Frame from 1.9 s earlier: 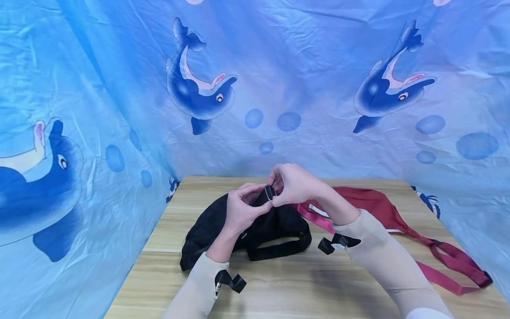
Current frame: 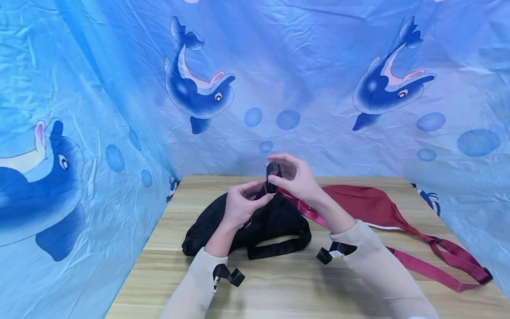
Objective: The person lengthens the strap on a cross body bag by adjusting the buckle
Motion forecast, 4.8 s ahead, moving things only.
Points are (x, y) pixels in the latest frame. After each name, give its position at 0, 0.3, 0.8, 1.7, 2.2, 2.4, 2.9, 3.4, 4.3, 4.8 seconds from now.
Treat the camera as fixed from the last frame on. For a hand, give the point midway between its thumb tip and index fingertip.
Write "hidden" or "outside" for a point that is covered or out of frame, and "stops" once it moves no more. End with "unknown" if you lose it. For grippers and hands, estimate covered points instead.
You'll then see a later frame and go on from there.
left hand: (265, 189) (267, 192) (258, 185) (259, 180) (264, 180) (261, 177) (263, 184) (267, 190) (262, 186) (252, 179)
right hand: (264, 168) (262, 175) (260, 195) (261, 202) (267, 198) (267, 202) (271, 182) (270, 189) (265, 176) (262, 205)

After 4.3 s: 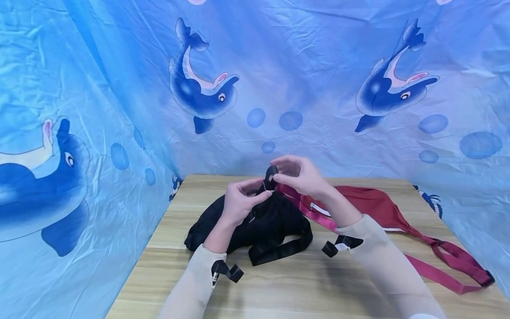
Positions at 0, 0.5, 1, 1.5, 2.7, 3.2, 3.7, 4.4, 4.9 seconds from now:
black crossbody bag: (251, 227) (246, 228) (245, 223) (244, 217) (252, 216) (269, 207) stops
red crossbody bag: (368, 205) (368, 205) (368, 205) (368, 205) (368, 205) (359, 197) (373, 192) (365, 186) (354, 179)
left hand: (264, 186) (255, 179) (245, 176) unknown
right hand: (267, 176) (264, 205) (271, 210) (328, 187) (331, 245) (348, 235) (336, 201) (376, 232) (351, 210)

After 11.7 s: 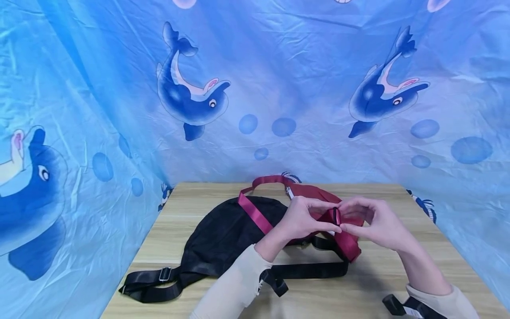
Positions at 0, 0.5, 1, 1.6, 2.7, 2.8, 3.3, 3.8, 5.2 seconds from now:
left hand: (337, 219) (339, 219) (339, 219) (336, 216) (333, 208) (334, 209) (331, 206) (333, 215) (336, 226)
right hand: (338, 222) (346, 221) (345, 211) (340, 212) (339, 229) (339, 228) (340, 231) (346, 220) (338, 223)

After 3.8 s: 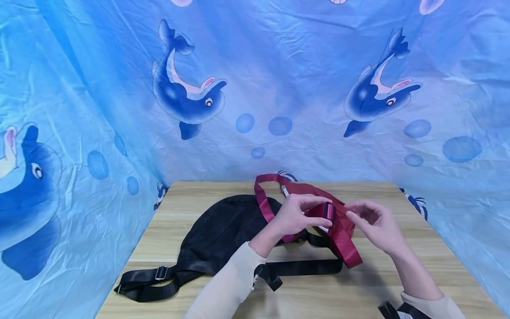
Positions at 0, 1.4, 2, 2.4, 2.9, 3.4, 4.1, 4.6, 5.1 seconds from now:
left hand: (328, 213) (332, 223) (330, 220) (331, 225) (329, 221) (329, 218) (325, 208) stops
right hand: (341, 217) (333, 220) (330, 224) (332, 228) (334, 220) (339, 210) (327, 224) (328, 225) (329, 228)

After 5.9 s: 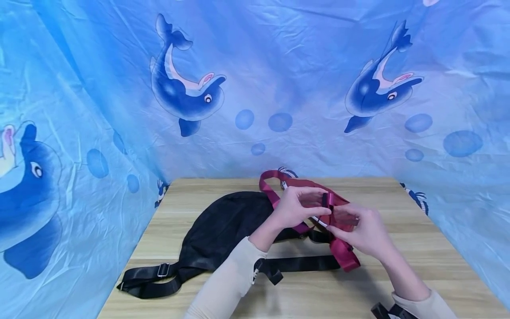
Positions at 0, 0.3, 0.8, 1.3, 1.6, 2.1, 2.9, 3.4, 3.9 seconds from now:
red crossbody bag: (314, 193) (332, 203) (330, 201) (312, 189) (312, 189) stops
left hand: (326, 203) (322, 199) (318, 199) (324, 210) (327, 215) (327, 219) (324, 211) (327, 211) (319, 200)
right hand: (328, 223) (329, 228) (331, 226) (325, 214) (331, 215) (330, 216) (331, 207) (332, 196) (326, 217)

